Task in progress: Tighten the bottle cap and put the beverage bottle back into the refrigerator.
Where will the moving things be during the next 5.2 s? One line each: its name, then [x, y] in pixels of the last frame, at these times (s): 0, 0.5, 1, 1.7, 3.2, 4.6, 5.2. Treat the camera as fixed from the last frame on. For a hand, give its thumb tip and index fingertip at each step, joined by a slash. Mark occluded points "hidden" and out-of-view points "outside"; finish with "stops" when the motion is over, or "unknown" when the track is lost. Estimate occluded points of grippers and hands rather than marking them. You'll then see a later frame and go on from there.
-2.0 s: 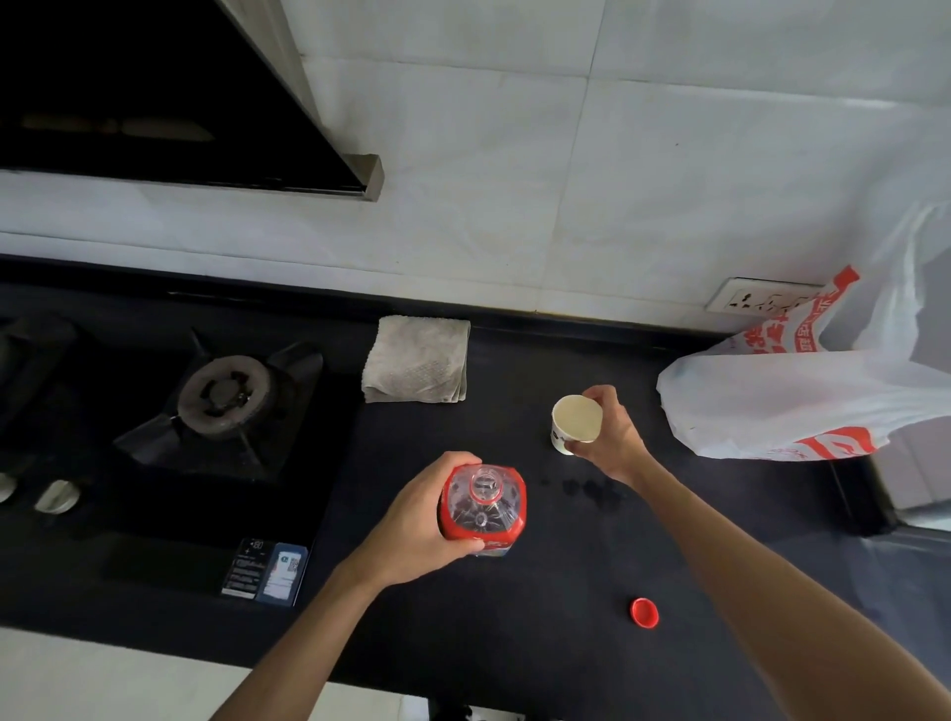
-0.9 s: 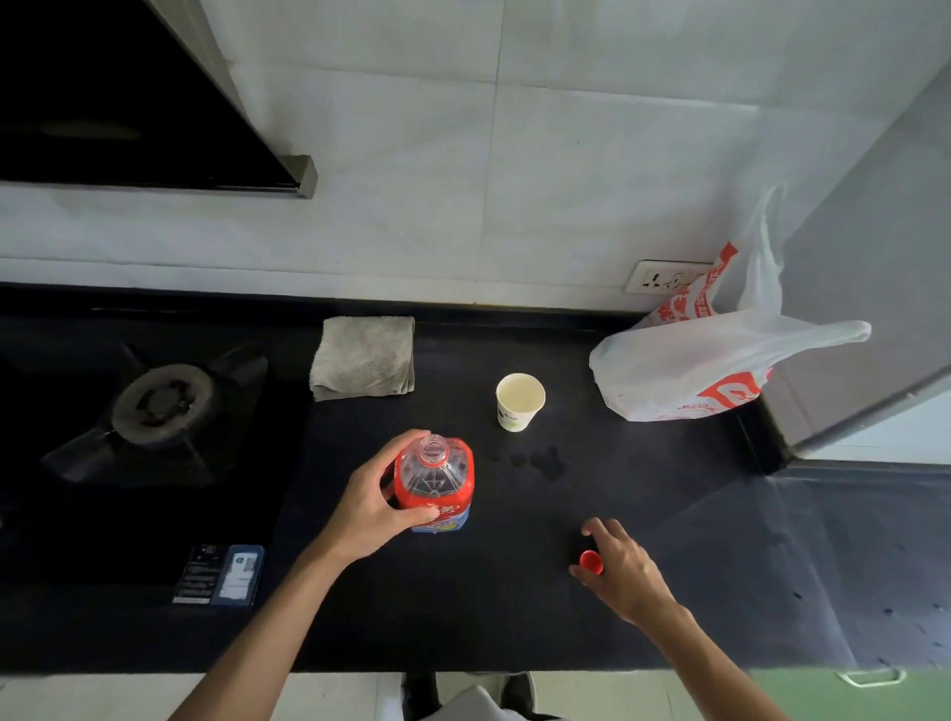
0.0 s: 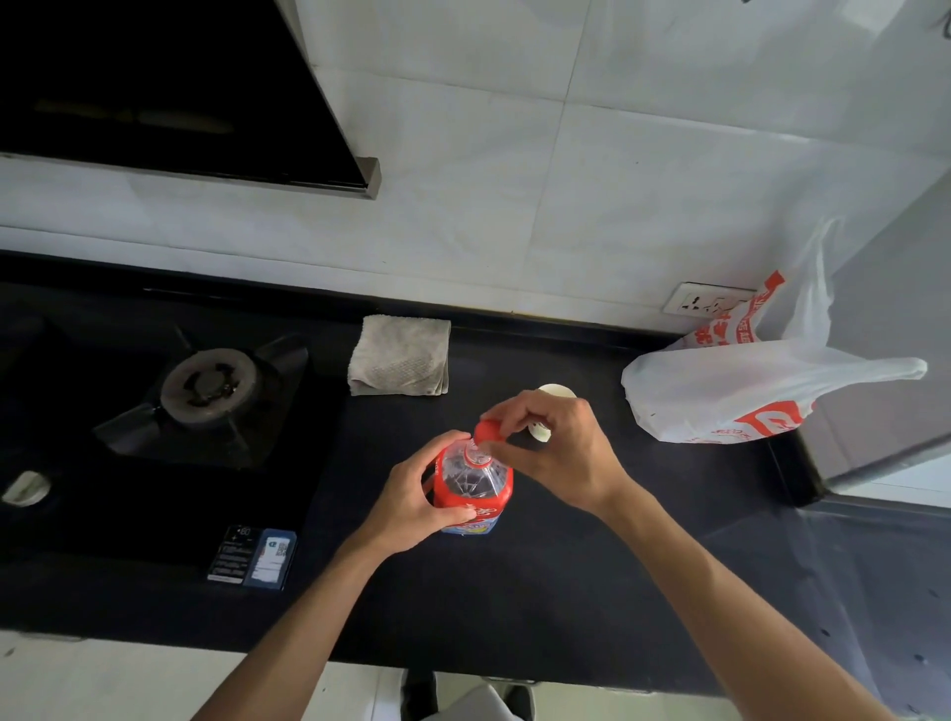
red bottle cap: [487, 433] [474, 443] [467, 460] [463, 459] hidden [452, 452] [464, 450]
right hand: [487, 449]/[502, 440] [480, 449]/[461, 433] [507, 469]/[466, 455] [486, 462]/[457, 448] [473, 457]/[471, 425] [477, 461]/[471, 435] [458, 516]/[475, 437]

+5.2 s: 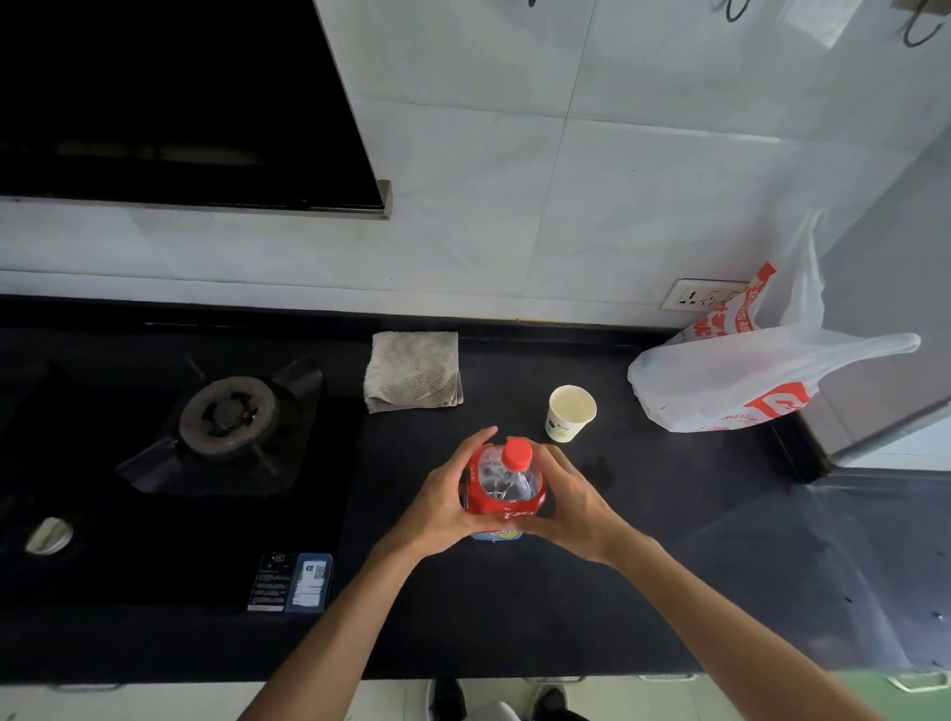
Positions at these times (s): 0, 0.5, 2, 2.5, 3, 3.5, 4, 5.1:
red-labeled iced tea bottle: [504, 491] [498, 443] hidden hidden hidden hidden hidden hidden
red bottle cap: [517, 452] [508, 391] hidden hidden hidden hidden hidden hidden
left hand: [518, 527]/[497, 432] [429, 447]/[437, 451] outside unknown
right hand: [501, 520]/[507, 441] [494, 462]/[505, 391] unknown

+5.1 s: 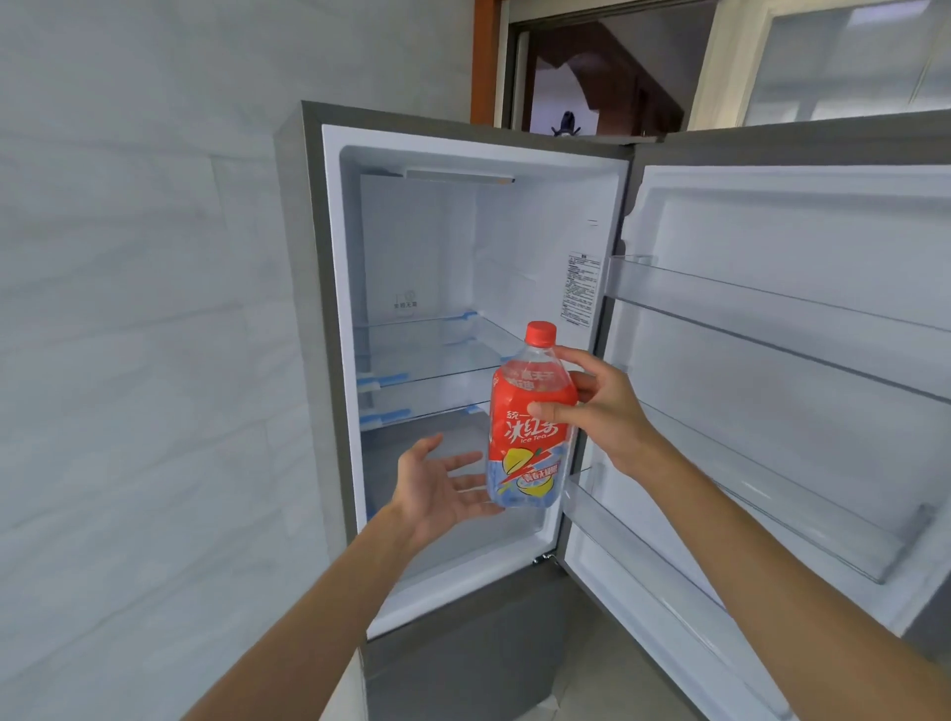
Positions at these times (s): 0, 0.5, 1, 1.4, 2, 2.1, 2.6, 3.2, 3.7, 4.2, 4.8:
red-labeled iced tea bottle: [530, 425] [496, 349] [469, 303] [450, 294] [438, 301] [437, 303] [435, 305] stops
red bottle cap: [541, 333] [503, 275] [471, 240] [448, 239] [438, 249] [436, 252] stops
left hand: [449, 435]/[485, 458] [429, 372]/[460, 391] [408, 332]/[433, 344] [398, 319]/[418, 330] [391, 321]/[405, 327] [392, 322]/[406, 329] [396, 321]/[407, 330] [435, 344]/[418, 328] [442, 391]/[425, 369] [449, 419]/[428, 396] [499, 506]/[465, 467]
right hand: [531, 407]/[543, 355] [497, 335]/[508, 297] [469, 291]/[474, 258] [449, 284]/[450, 255] [438, 292]/[439, 266] [436, 294]/[437, 268] [433, 293]/[435, 269] [446, 330]/[460, 320] [476, 392]/[485, 365] [501, 417]/[505, 381] [564, 487]/[553, 439]

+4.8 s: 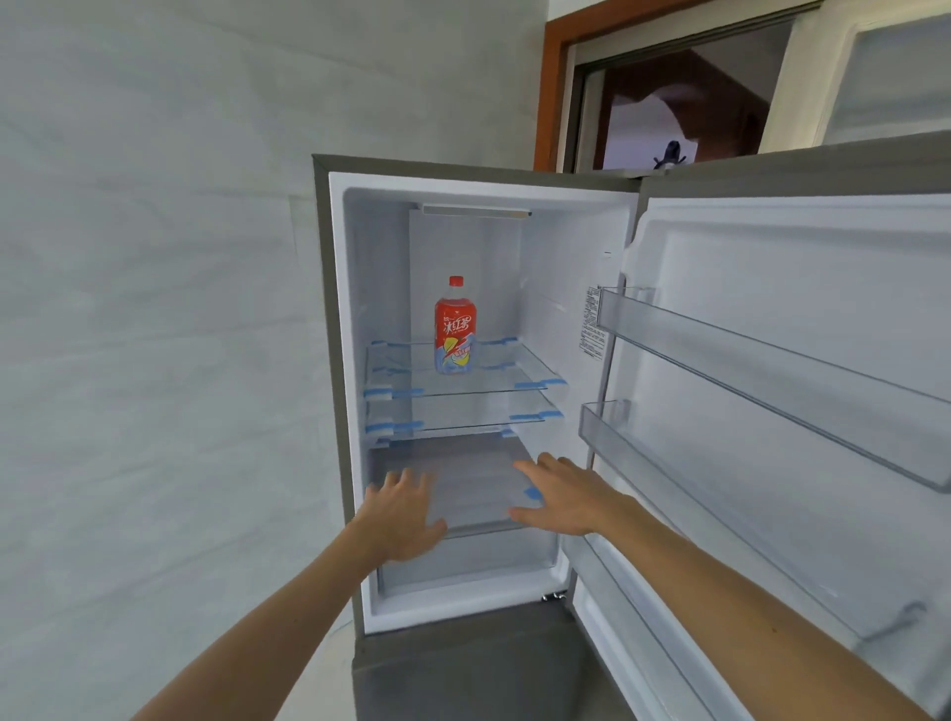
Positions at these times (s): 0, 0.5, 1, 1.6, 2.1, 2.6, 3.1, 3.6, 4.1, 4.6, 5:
gray upper refrigerator door: [773, 439] [773, 439] [773, 439] [773, 439] [773, 439] [773, 439] [701, 470] [693, 490] [587, 484] [531, 452] [518, 432]
left hand: [444, 518]/[427, 477] [422, 585]/[400, 540] [365, 652]/[356, 574] outside/[545, 618] outside/[842, 659] outside outside [918, 707]/[871, 569] [623, 643]/[581, 509] [443, 571]/[412, 465] [408, 507]/[362, 422]
right hand: [508, 511]/[518, 464] [506, 585]/[513, 520] [461, 659]/[481, 574] outside/[672, 706] outside outside outside outside/[941, 711] outside/[678, 592] [491, 534]/[496, 414] [424, 362]/[427, 259]

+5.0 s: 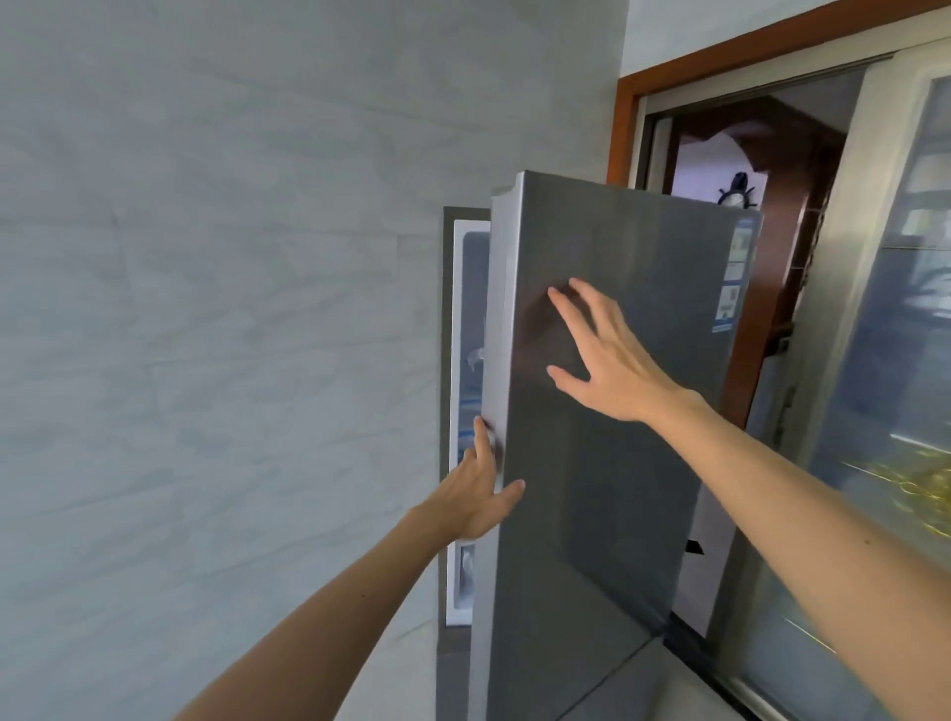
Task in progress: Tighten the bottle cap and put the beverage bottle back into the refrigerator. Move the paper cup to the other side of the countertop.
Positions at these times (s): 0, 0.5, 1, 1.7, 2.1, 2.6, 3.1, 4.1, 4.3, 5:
gray upper refrigerator door: [602, 439] [598, 405] [591, 381] [572, 366] [570, 368] [583, 386] [567, 400] [567, 400] [567, 400] hidden
left hand: [531, 479]/[491, 413] [496, 451]/[459, 396] [476, 430]/[439, 385] [463, 413]/[437, 380] [463, 414]/[433, 380] [466, 445]/[435, 402] [518, 472]/[502, 428] [746, 600]/[748, 559] outside/[927, 684] unknown
right hand: [549, 365]/[556, 288] [493, 306]/[504, 247] [472, 299]/[478, 245] [457, 298]/[461, 249] [456, 298]/[462, 249] [492, 361]/[481, 315] [565, 447]/[572, 405] [855, 650]/[917, 613] outside unknown

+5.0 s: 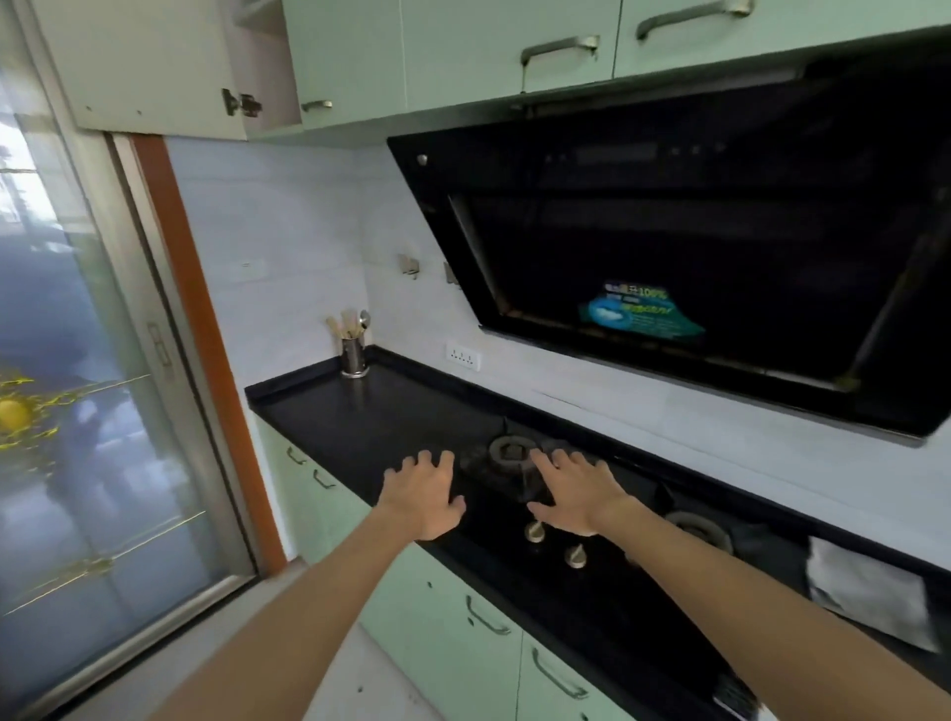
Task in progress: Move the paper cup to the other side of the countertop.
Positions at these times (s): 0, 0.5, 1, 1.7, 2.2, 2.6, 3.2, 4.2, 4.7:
left hand: [462, 498]/[443, 460] [676, 514]/[653, 470] [834, 540]/[818, 497] outside outside outside outside outside outside
right hand: [529, 501]/[535, 445] [780, 537]/[795, 485] outside outside outside outside outside outside outside

